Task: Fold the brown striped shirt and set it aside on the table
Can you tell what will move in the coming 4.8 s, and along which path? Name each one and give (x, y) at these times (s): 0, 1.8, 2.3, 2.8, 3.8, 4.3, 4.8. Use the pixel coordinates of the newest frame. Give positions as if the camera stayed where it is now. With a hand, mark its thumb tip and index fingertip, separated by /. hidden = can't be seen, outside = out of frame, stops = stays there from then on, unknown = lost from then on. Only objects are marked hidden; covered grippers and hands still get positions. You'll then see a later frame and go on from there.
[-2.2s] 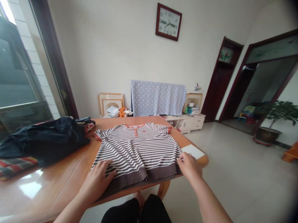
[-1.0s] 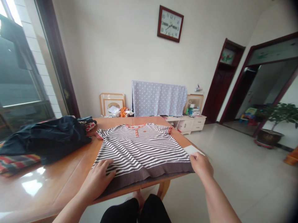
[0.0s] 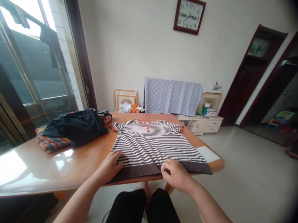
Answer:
brown and white striped shirt: (151, 147) (149, 144) (149, 142) (149, 143) (148, 140) stops
left hand: (121, 163)/(126, 158) (127, 149)/(128, 148) (126, 150)/(128, 147) stops
right hand: (167, 173)/(165, 175) (173, 132)/(173, 131) unknown

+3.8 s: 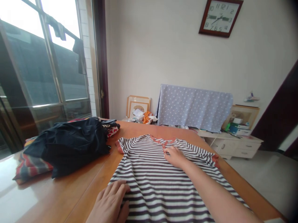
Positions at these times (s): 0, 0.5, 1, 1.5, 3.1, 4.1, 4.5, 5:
brown and white striped shirt: (165, 178) (164, 179) (165, 179) (163, 174) (150, 163) (158, 181) (160, 184) (166, 190)
left hand: (126, 202)/(131, 192) (125, 204)/(131, 194) (125, 205)/(131, 195) (122, 172)/(124, 169) (118, 141)/(114, 133) (116, 155)/(116, 156) (110, 187)/(97, 200) (106, 195)/(98, 205)
right hand: (166, 155)/(166, 153) (153, 158)/(151, 154) (146, 161)/(145, 156) (151, 154)/(150, 153) unknown

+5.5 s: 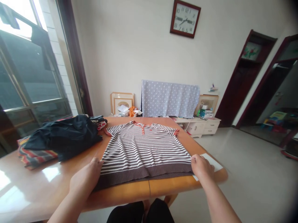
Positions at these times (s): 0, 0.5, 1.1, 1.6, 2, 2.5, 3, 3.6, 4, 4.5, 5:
left hand: (103, 161)/(100, 168) (130, 170)/(130, 168) (139, 168)/(139, 174) (139, 172)/(136, 178) (123, 166)/(123, 169) (103, 172)/(105, 172) (105, 165)/(106, 167) (117, 154)/(112, 149) (116, 157)/(109, 149) (123, 157)/(121, 149) (126, 161)/(121, 150)
right hand: (194, 159)/(193, 162) (177, 169)/(173, 166) (173, 172)/(172, 172) (177, 172)/(178, 177) (169, 167)/(168, 170) (166, 171)/(165, 171) (162, 171)/(162, 172) (164, 154)/(168, 148) (166, 153)/(171, 147) (189, 146)/(187, 146) (192, 152)/(193, 154)

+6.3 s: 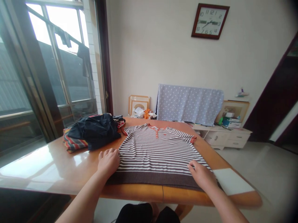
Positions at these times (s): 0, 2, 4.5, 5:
brown and white striped shirt: (157, 154) (155, 146) (158, 148) (158, 148)
left hand: (119, 156)/(120, 154) (160, 140)/(158, 135) stops
right hand: (190, 166)/(190, 168) (165, 123)/(166, 125) (189, 133)/(192, 139) (193, 134)/(194, 135)

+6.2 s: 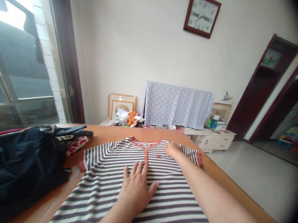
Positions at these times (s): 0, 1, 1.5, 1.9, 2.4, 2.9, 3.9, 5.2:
left hand: (157, 181)/(148, 164) (139, 171)/(134, 163) (111, 153)/(110, 155) (118, 142)/(114, 141) (114, 140)/(112, 140) (121, 142)/(122, 141) (131, 143)/(131, 140) (100, 147)/(98, 146)
right hand: (164, 146)/(165, 145) (139, 158)/(140, 153) stops

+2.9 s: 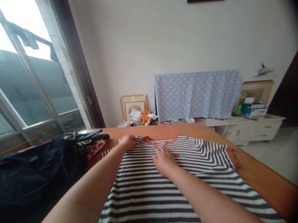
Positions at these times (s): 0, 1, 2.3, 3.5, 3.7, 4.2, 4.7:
left hand: (134, 142)/(136, 141) (145, 142)/(145, 139) (115, 148)/(114, 147) (111, 146)/(110, 149) (103, 154)/(102, 157) (115, 150)/(112, 151) (126, 154)/(122, 158)

